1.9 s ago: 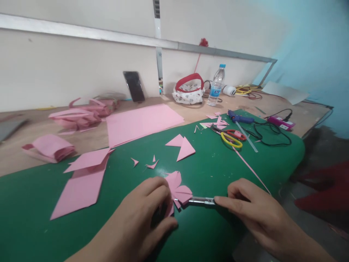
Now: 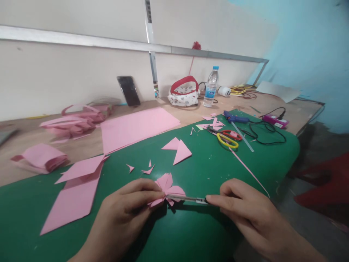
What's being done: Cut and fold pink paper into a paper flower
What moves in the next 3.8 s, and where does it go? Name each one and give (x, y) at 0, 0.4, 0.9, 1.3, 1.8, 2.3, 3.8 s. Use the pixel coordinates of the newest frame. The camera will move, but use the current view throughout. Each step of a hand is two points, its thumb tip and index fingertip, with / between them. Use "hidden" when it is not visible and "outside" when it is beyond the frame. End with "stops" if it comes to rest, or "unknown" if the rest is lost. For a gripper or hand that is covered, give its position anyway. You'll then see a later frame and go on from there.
silver utility knife: (190, 199) (189, 205) (195, 211) (198, 213) (197, 214) (195, 218) hidden
pink paper flower: (166, 191) (167, 193) (173, 198) (176, 200) (176, 201) (176, 201) (165, 186)
left hand: (161, 200)/(166, 203) (161, 203)/(168, 204) (158, 226)/(180, 214) (173, 223)/(182, 222) (173, 225)/(181, 227) (173, 223)/(183, 229) (154, 188)/(153, 175)
right hand: (230, 207)/(207, 202) (231, 208)/(205, 205) (225, 208)/(205, 210) (217, 213)/(212, 214) (217, 213)/(206, 214) (215, 215)/(200, 219) (170, 166)/(163, 163)

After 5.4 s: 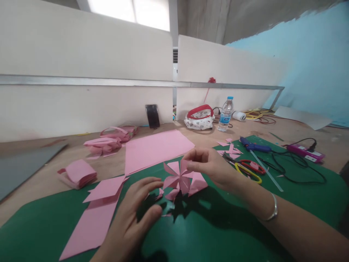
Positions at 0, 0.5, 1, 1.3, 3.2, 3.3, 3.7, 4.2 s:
yellow and red scissors: (245, 168) (245, 168) (245, 168) (243, 170) (201, 261) outside outside hidden
pink paper flower: (178, 177) (171, 189) (163, 217) (159, 218) (165, 233) stops
right hand: (183, 166)/(183, 164) (177, 170)/(178, 169) (232, 155)/(228, 156) (249, 171)/(243, 168) outside outside outside unknown

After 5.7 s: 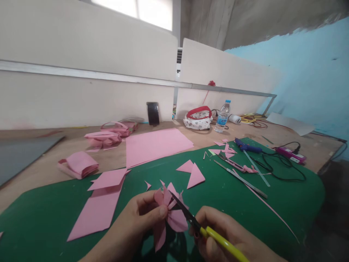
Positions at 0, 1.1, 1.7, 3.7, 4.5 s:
yellow and red scissors: (201, 229) hidden (247, 162) stops
pink paper flower: (168, 212) (142, 175) (133, 171) (156, 178) (155, 184)
large folded pink paper triangle: (195, 176) (195, 176) (211, 161) stops
small folded pink paper triangle: (186, 167) (186, 167) (192, 158) stops
left hand: (173, 207)/(171, 217) (147, 174)/(146, 172) (138, 171)/(138, 169) (158, 191)/(159, 182) (150, 188)/(149, 174)
right hand: (208, 249)/(199, 239) (220, 159)/(217, 158) (185, 181)/(184, 177) (204, 196)/(192, 192) (177, 165)/(173, 162)

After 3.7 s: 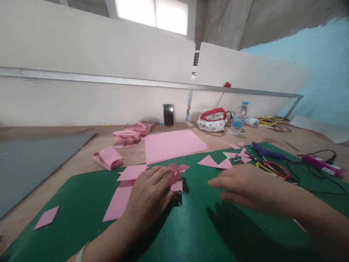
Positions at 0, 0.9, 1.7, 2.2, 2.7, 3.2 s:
pink paper flower: (176, 175) (174, 181) (181, 183) (182, 188) (185, 187) (189, 188)
left hand: (177, 187)/(178, 179) (170, 184)/(169, 171) (180, 185)/(176, 194) (181, 187)/(178, 177) (177, 181)/(174, 177) (182, 187)/(180, 176)
right hand: (222, 197)/(211, 192) (195, 164)/(190, 161) (188, 194)/(180, 168) (191, 191)/(183, 180) (192, 190)/(183, 177) (190, 191)/(182, 176)

